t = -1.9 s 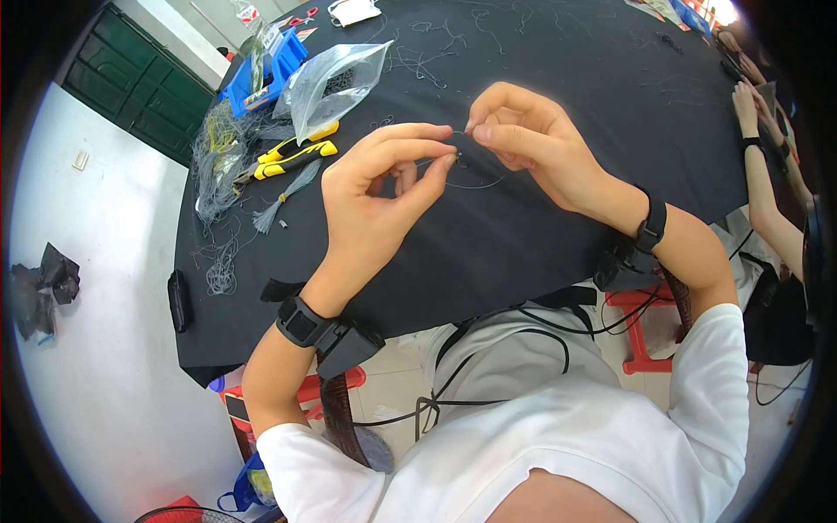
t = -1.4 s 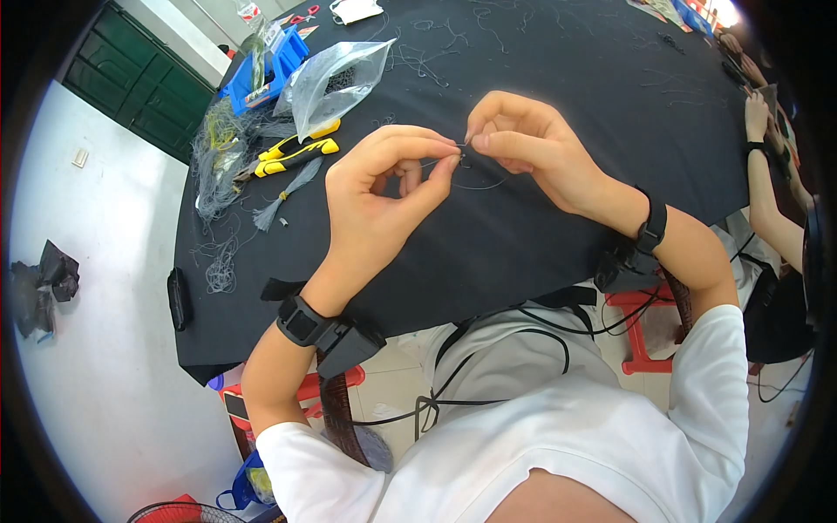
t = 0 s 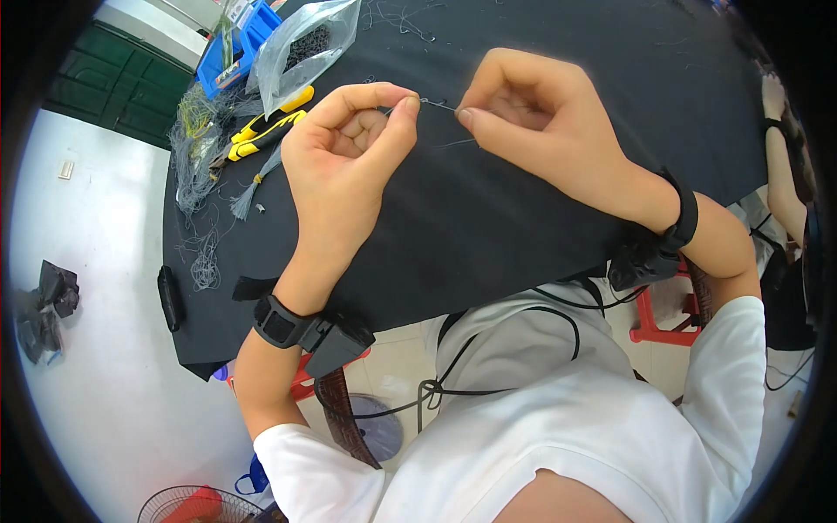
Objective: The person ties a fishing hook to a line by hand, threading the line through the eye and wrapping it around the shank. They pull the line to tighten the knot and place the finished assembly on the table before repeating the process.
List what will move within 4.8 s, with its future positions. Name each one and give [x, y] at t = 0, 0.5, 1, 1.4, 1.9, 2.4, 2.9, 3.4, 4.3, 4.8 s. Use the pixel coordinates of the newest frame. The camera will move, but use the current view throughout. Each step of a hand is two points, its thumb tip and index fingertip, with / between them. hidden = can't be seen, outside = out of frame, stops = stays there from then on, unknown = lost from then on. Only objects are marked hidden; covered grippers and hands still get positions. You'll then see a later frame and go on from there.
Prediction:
thin grey fishing line with hook: [433, 103] [439, 113] [451, 123] [450, 135] [433, 109] [473, 141] [455, 130] [448, 122] [446, 116] [469, 130]
left hand: [412, 106]/[408, 94] [419, 113]/[416, 98] [434, 128]/[435, 106] [432, 128]/[431, 105] [417, 108]/[416, 93] [455, 147]/[456, 129] [437, 130]/[438, 110] [434, 120]/[434, 103] [428, 115]/[427, 99] [455, 130]/[456, 118]
right hand: [475, 126]/[484, 126] [487, 128]/[477, 120] [483, 100]/[484, 97] [459, 144]/[465, 152] [454, 146]/[467, 157] [477, 100]/[491, 98] [461, 132]/[464, 139] [469, 137]/[471, 131] [449, 150]/[459, 156] [479, 99]/[478, 98]

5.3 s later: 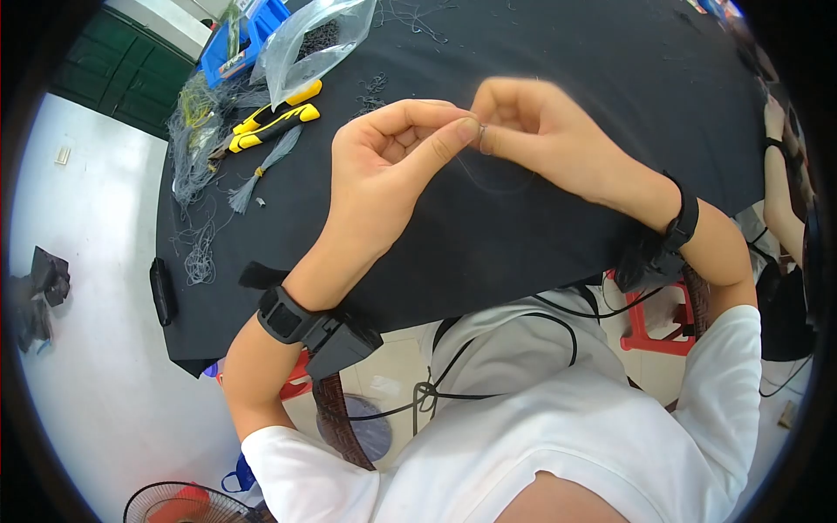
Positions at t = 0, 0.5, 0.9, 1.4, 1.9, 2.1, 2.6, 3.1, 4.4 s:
thin grey fishing line with hook: [479, 133] [459, 121] [495, 142] [457, 114] [503, 149] [488, 136] [459, 121] [494, 143] [420, 103]
left hand: [465, 132]/[467, 119] [447, 115]/[448, 105] [483, 143]/[484, 126] [443, 112]/[447, 100] [483, 143]/[486, 132] [471, 133]/[476, 124] [450, 113]/[451, 107] [476, 140]/[482, 133] [398, 82]/[409, 72]
right hand: [472, 134]/[478, 139] [472, 156]/[485, 150] [486, 100]/[496, 98] [458, 153]/[469, 157] [497, 98]/[504, 96] [486, 107]/[497, 111] [476, 156]/[489, 150] [491, 105]/[503, 106] [457, 146]/[445, 128]

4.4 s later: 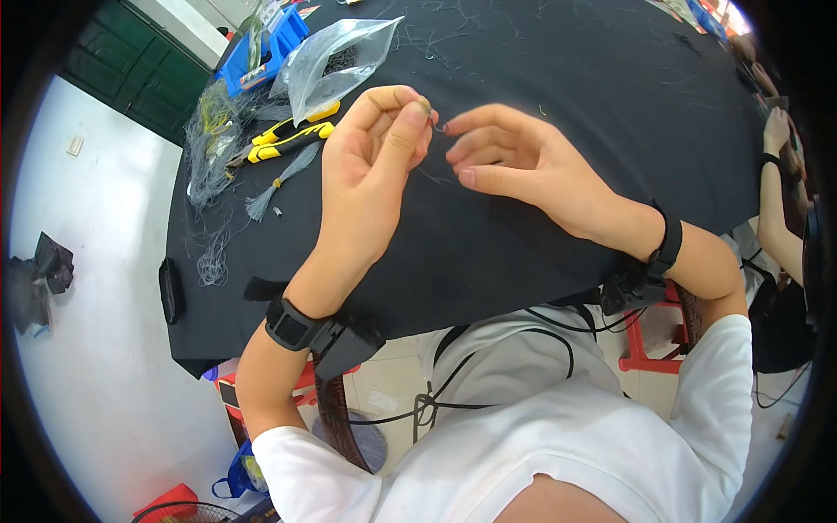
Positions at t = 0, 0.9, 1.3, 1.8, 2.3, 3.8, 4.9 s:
thin grey fishing line with hook: [435, 129] [466, 149] [425, 115] [384, 107] [386, 106] [471, 84] outside
left hand: [418, 110]/[427, 101] [451, 137]/[448, 123] [376, 98]/[362, 89] [243, 93]/[231, 94] [244, 94]/[227, 98] [400, 103]/[393, 67] [464, 157]/[409, 181]
right hand: [466, 168]/[456, 152] [482, 150]/[479, 162] [486, 147]/[491, 164] [520, 142]/[497, 152] [515, 138]/[495, 150] [540, 77]/[536, 86] outside

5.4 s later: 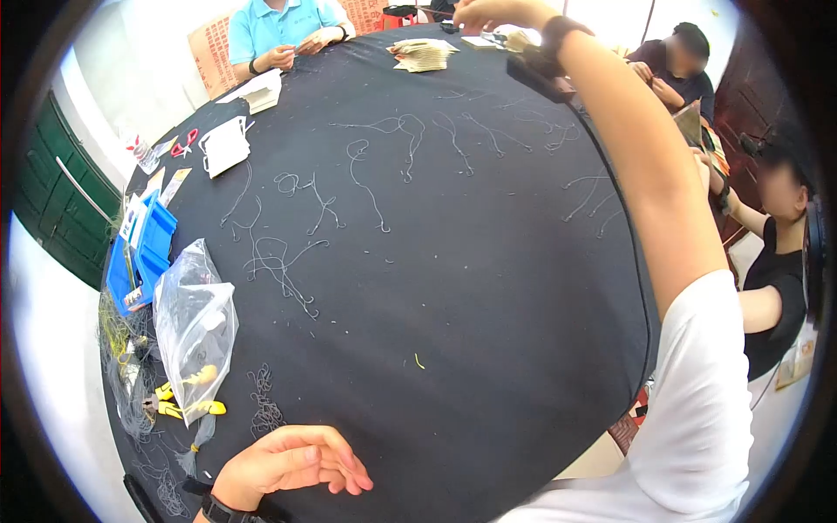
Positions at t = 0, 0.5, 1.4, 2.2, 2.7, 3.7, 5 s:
thin grey fishing line with hook: hidden hidden hidden hidden [590, 196] outside [379, 488]
left hand: [311, 451]/[349, 463] [316, 441]/[352, 461] [305, 441]/[348, 455] [335, 459]/[374, 451] [329, 475]/[372, 466] [317, 471]/[348, 448] [349, 485]/[359, 486]
right hand: [458, 19]/[458, 25] [525, 26]/[524, 32] [643, 112]/[634, 108] [603, 151]/[589, 142] [580, 192]/[569, 176] outside [346, 464]/[340, 455]

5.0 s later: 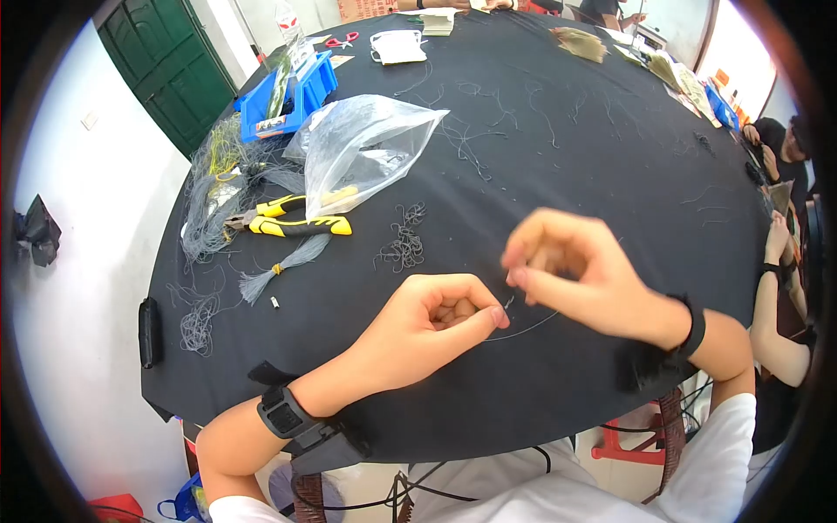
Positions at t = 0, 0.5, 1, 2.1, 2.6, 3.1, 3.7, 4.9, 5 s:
thin grey fishing line with hook: [526, 329] [531, 330] [514, 347] [517, 353] [513, 352] stops
small dark metal fishing hook: hidden [401, 220] [471, 228] [512, 313] [504, 320] [509, 316] stops
left hand: [497, 318]/[499, 327] [501, 345]/[503, 353] [499, 327]/[503, 338] [499, 314]/[512, 321] [495, 312]/[509, 318] [508, 335]/[511, 322] [503, 324]/[507, 319] [499, 318]/[508, 320] [498, 316]/[506, 319]
right hand: [519, 278]/[514, 269] [418, 219]/[412, 210] [481, 226]/[472, 221] [526, 314]/[513, 309] [521, 326]/[512, 318] [520, 319]/[514, 313] [521, 323]/[520, 308] [524, 316]/[511, 300] [526, 314]/[513, 300]

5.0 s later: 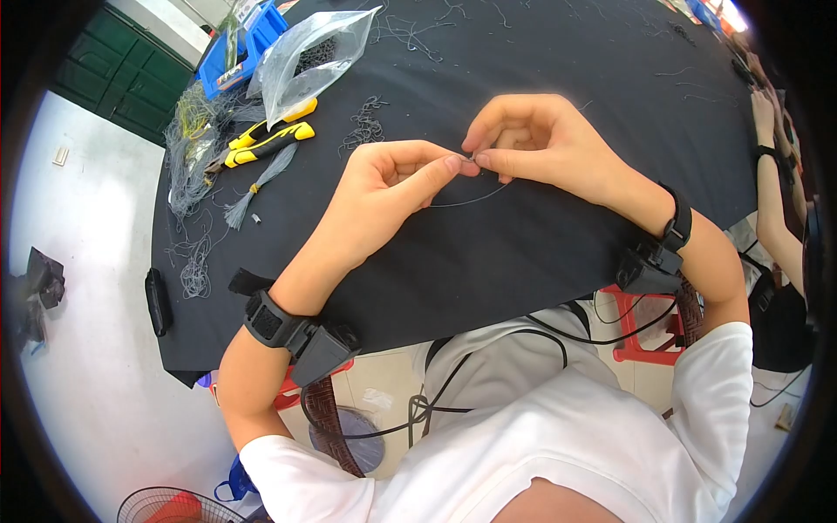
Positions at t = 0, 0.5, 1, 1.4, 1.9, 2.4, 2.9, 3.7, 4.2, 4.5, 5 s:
thin grey fishing line with hook: [481, 197] [477, 195] [479, 196] [475, 196] [472, 201] [474, 199] [482, 180] [495, 106] [516, 146] [492, 157] [477, 169]
small dark metal fishing hook: [472, 158] [476, 159] [470, 161] [470, 161] [471, 165] [473, 165] [454, 149] [485, 179] [483, 184] [462, 153] [475, 167]
left hand: [456, 162]/[471, 171] [453, 158]/[465, 161] [457, 161]/[463, 160] [457, 156]/[466, 157] [460, 161]/[465, 167] [463, 164]/[465, 171] [446, 149]/[450, 151] [468, 170]/[476, 173] [458, 190]/[464, 183] [438, 159]/[444, 146] [443, 167]/[452, 153]
right hand: [488, 159]/[473, 149] [496, 166]/[474, 154] [482, 167]/[479, 156] [482, 167]/[484, 160] [484, 172]/[487, 166] [487, 171]/[490, 167] [487, 146]/[486, 138] [549, 43]/[543, 39] [540, 42]/[519, 25] [502, 117]/[495, 118] [507, 177]/[503, 176]

